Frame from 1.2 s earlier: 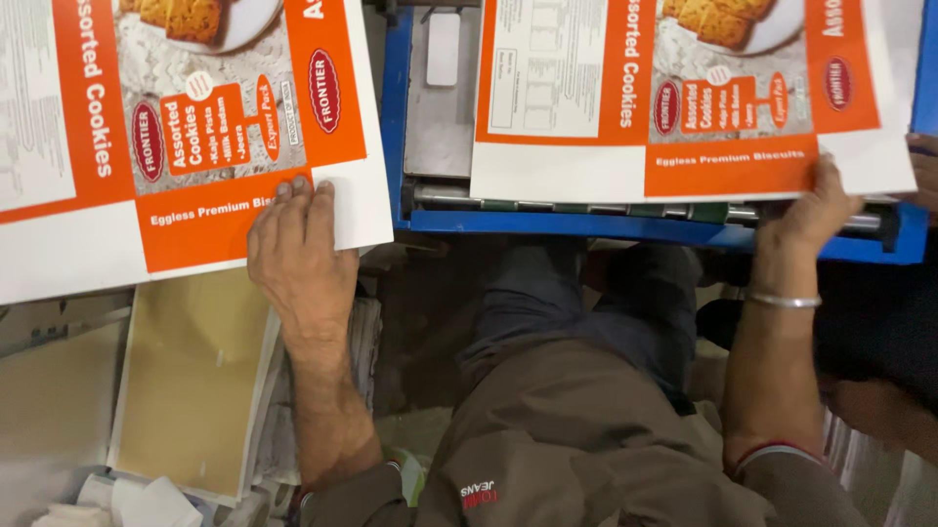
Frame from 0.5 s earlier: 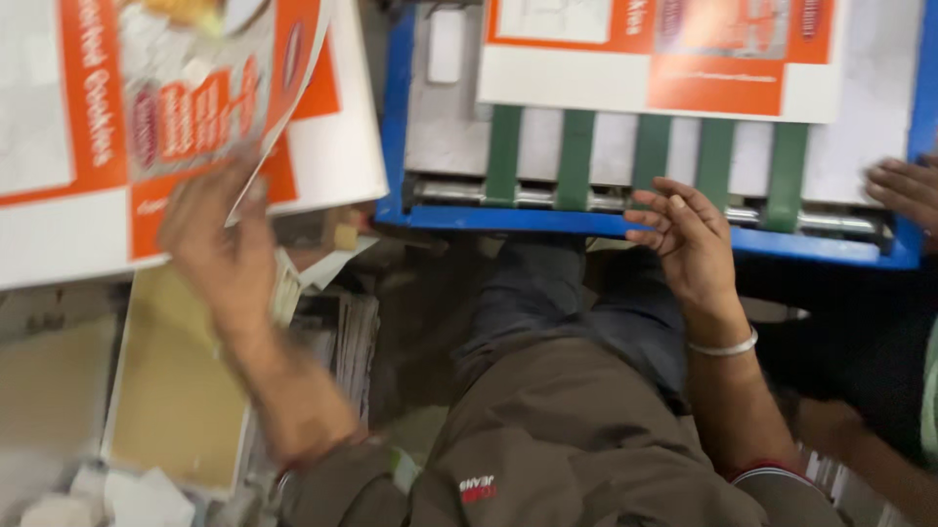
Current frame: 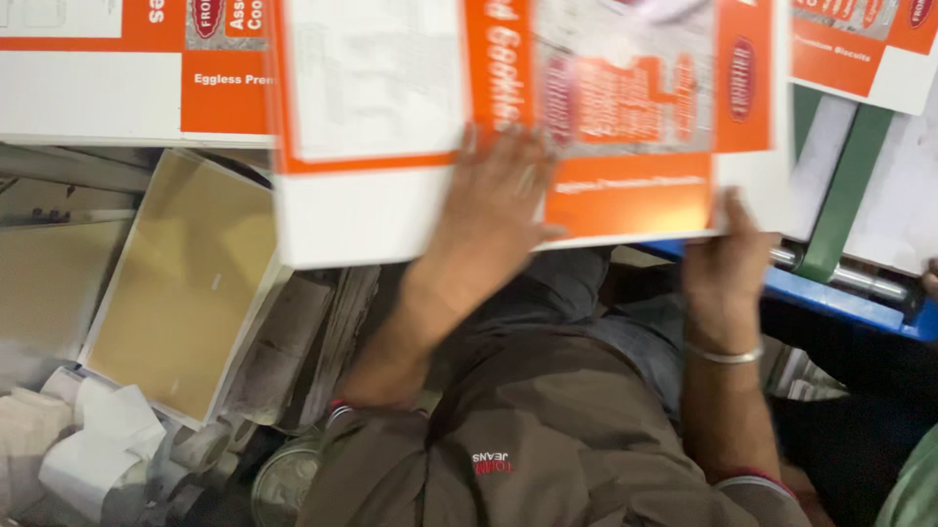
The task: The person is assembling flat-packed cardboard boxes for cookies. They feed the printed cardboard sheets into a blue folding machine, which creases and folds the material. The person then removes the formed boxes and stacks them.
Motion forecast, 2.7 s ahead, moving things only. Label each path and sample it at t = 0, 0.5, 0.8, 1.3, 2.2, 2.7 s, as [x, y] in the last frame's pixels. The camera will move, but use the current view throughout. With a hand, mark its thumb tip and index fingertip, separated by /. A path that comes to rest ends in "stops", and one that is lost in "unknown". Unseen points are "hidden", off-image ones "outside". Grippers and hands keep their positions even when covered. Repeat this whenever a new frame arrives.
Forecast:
orange and white printed cookie box sheet: [528, 95] [751, 111] [727, 142] [747, 109] [743, 55] [743, 55]
orange and white printed cookie box sheet: [132, 62] [132, 62] [132, 62] [132, 62] [274, 55] [609, 108]
left hand: [563, 239]/[551, 150] [420, 141]/[389, 85] [397, 163]/[394, 123] [396, 152]/[392, 129] [423, 156]/[432, 101] [506, 222]/[472, 139]
right hand: [732, 191]/[742, 158] [895, 239]/[920, 213] [850, 300]/[880, 271] [882, 238]/[914, 211] [693, 211]/[671, 185] [805, 193]/[832, 168]

